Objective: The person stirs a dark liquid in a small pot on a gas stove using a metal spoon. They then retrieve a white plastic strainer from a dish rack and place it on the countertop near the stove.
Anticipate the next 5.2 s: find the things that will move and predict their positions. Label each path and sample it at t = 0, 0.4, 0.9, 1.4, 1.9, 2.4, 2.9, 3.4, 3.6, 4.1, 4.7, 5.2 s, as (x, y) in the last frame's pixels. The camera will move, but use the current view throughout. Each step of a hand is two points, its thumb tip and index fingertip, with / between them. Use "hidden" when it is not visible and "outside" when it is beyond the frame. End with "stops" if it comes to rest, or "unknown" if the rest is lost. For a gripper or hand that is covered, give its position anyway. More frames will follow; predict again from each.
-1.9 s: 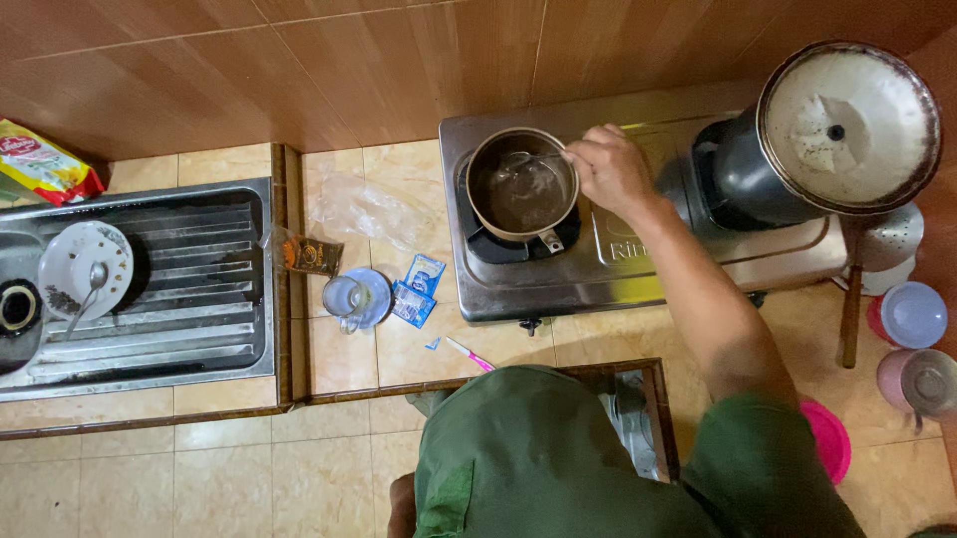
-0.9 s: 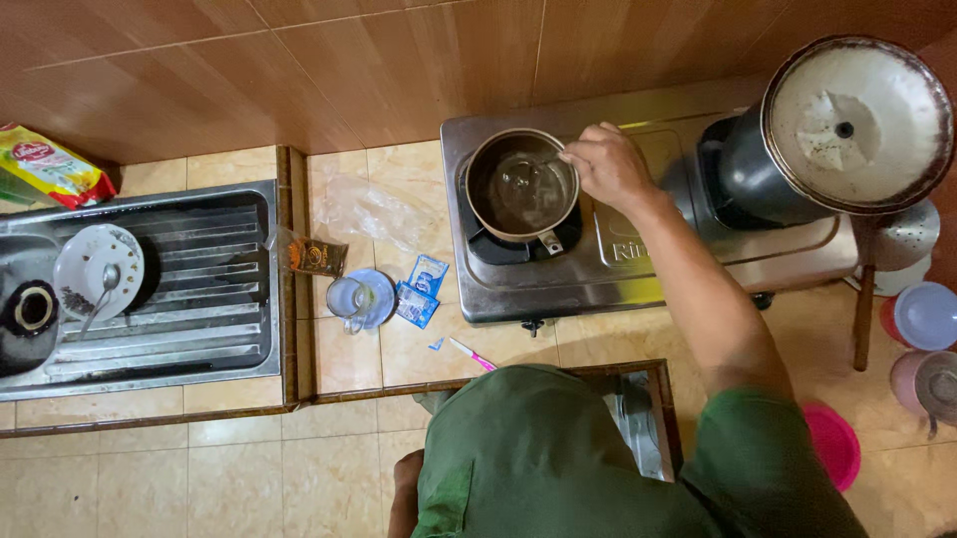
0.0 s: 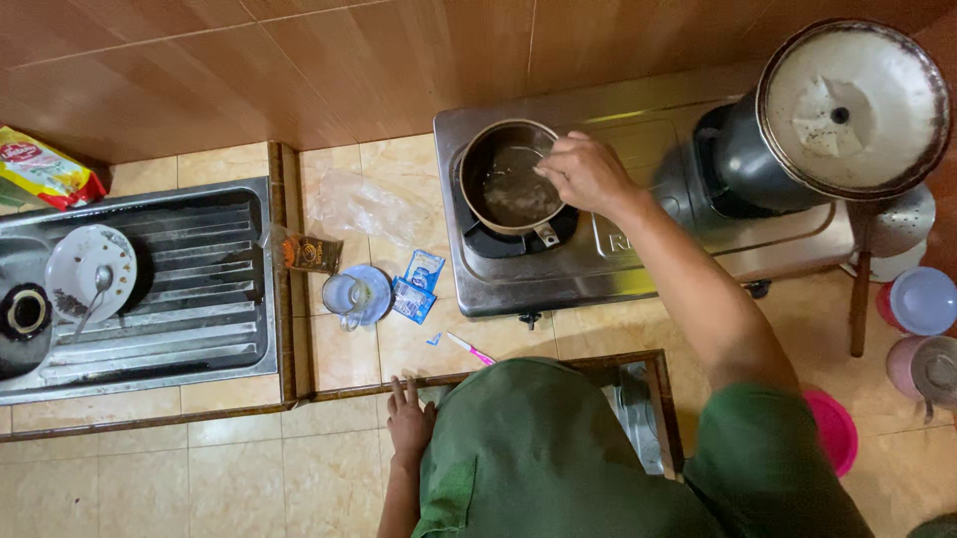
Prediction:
metal spoon: (538, 161) (547, 186) (552, 158) (551, 184) (537, 157) (526, 160) (551, 188) (534, 147) (544, 149) (554, 186) (554, 202) (536, 189)
right hand: (542, 172)/(542, 171) (567, 182)/(567, 181) (565, 160)/(567, 156) (568, 186)/(570, 183) (556, 156)/(554, 157) (530, 170)/(527, 168) (564, 192)/(565, 190) (556, 151)/(553, 156) (563, 160)/(566, 165) (569, 189)/(569, 194) (578, 193)/(577, 188) (556, 182)/(553, 179)

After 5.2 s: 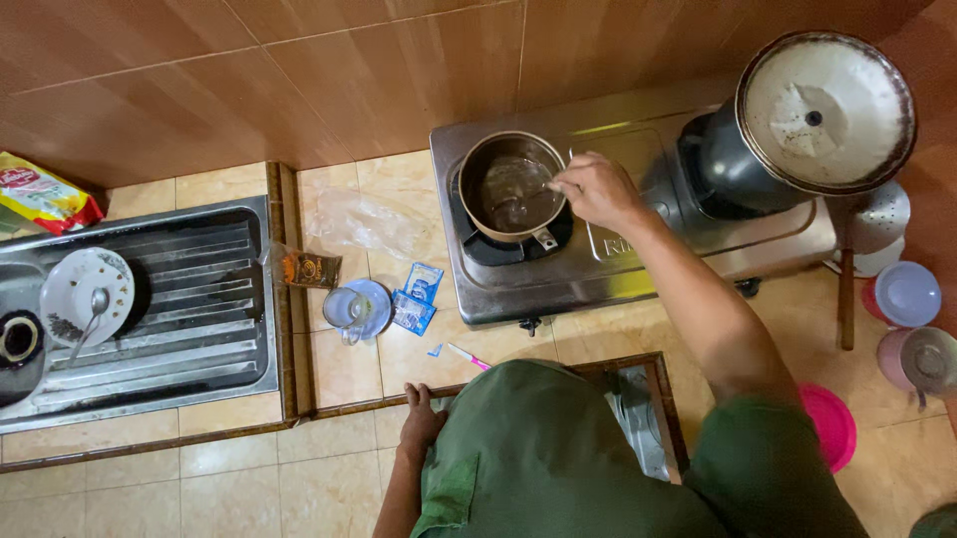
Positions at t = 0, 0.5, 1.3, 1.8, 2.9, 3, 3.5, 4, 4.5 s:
metal spoon: (538, 194) (538, 159) (516, 196) (550, 177) (535, 193) (536, 187) (544, 159) (555, 171) (557, 159)
right hand: (558, 187)/(555, 185) (557, 156)/(559, 153) (525, 203)/(528, 201) (574, 174)/(572, 171) (547, 189)/(548, 186) (556, 180)/(551, 177) (562, 162)/(562, 159) (568, 172)/(566, 171) (571, 164)/(568, 161)

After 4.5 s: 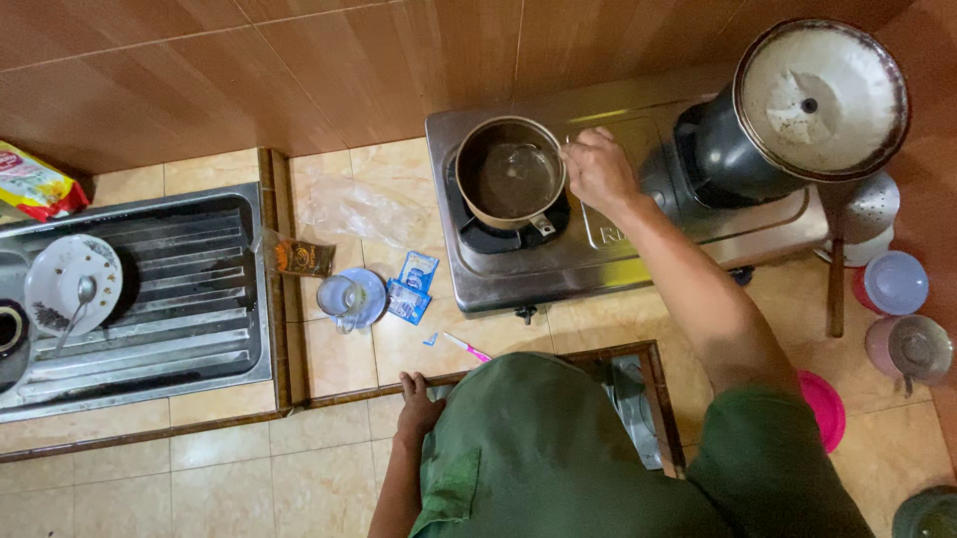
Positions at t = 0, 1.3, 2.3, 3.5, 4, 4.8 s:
metal spoon: (552, 149) (556, 171) (554, 187) (560, 189) (339, 287) (318, 306)
left hand: (447, 398)/(413, 366) (448, 395)/(422, 366) (418, 391)/(412, 396) (388, 418)/(386, 414) (378, 419)/(377, 415) (361, 426)/(362, 423)
right hand: (566, 155)/(563, 152) (574, 174)/(569, 175) (579, 207)/(574, 199) (589, 216)/(581, 200) (367, 286)/(366, 279) (322, 306)/(318, 305)

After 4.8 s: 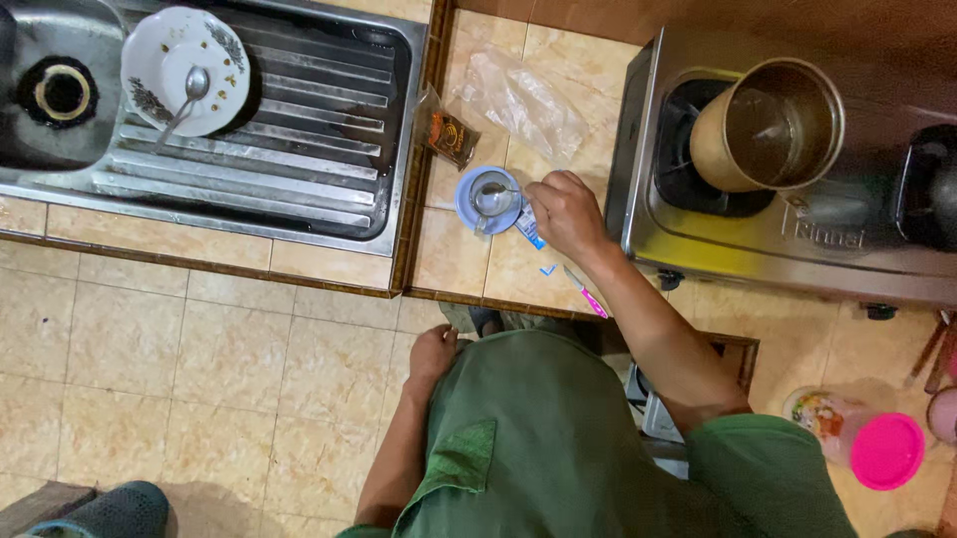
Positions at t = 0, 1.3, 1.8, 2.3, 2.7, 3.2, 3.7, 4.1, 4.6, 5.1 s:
metal spoon: (516, 194) (561, 193) (558, 189) (574, 195) (569, 243) (568, 248) (565, 256) stops
left hand: (455, 329)/(450, 326) (546, 273)/(541, 240) (547, 277)/(538, 244) (523, 298)/(521, 280) (448, 343)/(440, 330) (446, 394)/(433, 383) (461, 422)/(445, 410) (472, 409)/(466, 406) (502, 396)/(490, 367) (496, 417)/(483, 404)
right hand: (531, 196)/(527, 193) (588, 224)/(582, 218) (576, 217)/(571, 213) (599, 238)/(591, 233) (575, 274)/(572, 265) (553, 267)/(553, 261) (544, 278)/(550, 264) (564, 302)/(558, 297) (578, 296)/(578, 297) (570, 266)/(561, 252)

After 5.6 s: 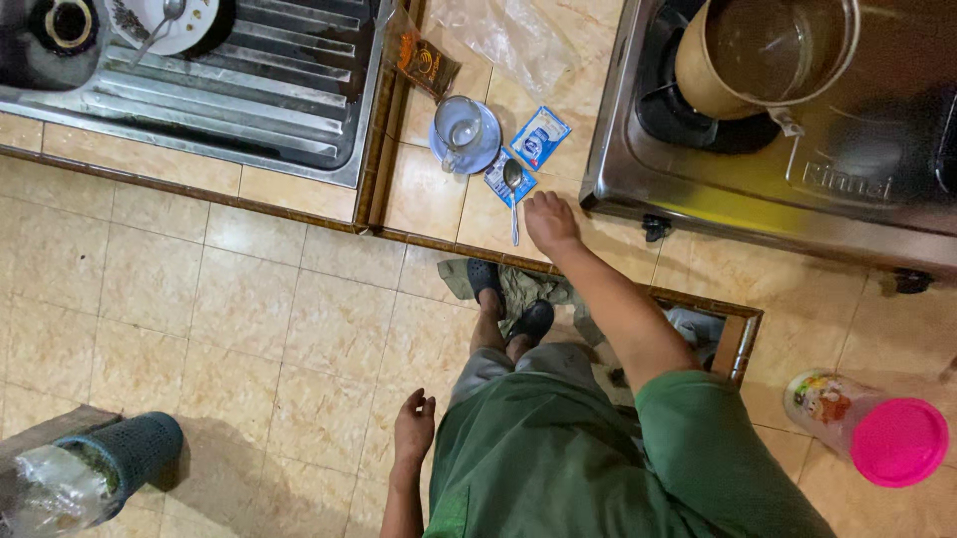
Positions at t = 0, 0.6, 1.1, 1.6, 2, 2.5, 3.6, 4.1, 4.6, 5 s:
small blue sachet scrap: (501, 263) (470, 320) (385, 397) (234, 523) outside outside hidden hidden hidden hidden
left hand: (431, 398)/(420, 390) (458, 346)/(453, 327) (386, 401)/(395, 391) (229, 525)/(235, 517) outside outside (35, 450)/(58, 452) (4, 387)/(44, 365) outside outside
right hand: (534, 214)/(532, 211) (477, 330)/(476, 328) (390, 414)/(389, 407) (303, 442)/(304, 428) (275, 391)/(288, 377) (152, 379)/(168, 369) (151, 359)/(180, 372) outside outside outside

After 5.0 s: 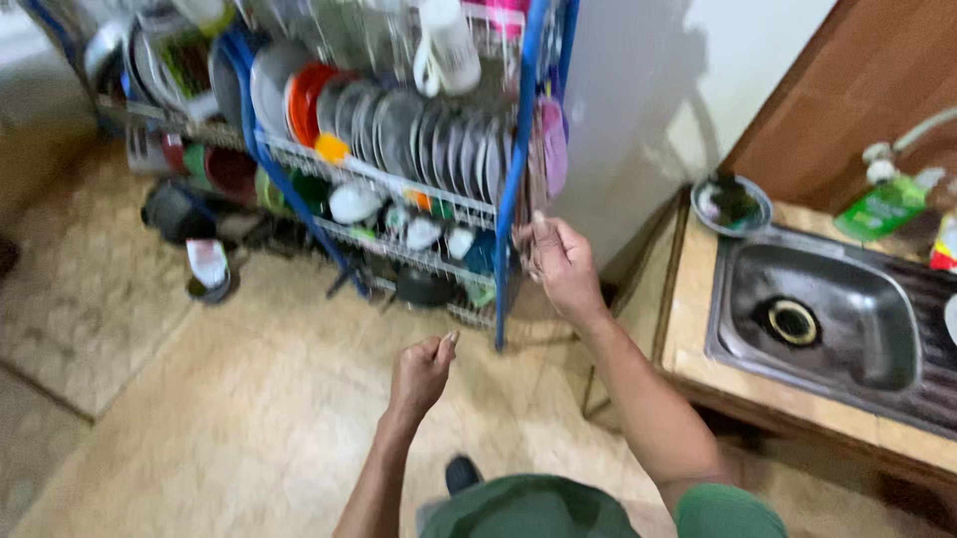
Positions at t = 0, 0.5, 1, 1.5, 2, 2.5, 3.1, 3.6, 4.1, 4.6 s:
white plastic strainer: hidden hidden outside outside hidden hidden (561, 126) (539, 260) (701, 358) (850, 440)
left hand: (451, 335)/(448, 347) (357, 2)/outside outside outside outside outside (555, 130)/(584, 135) (558, 247)/(585, 263) (661, 304)/(680, 334) (821, 395)/(827, 421)
right hand: (539, 221)/(525, 240) outside outside outside unknown

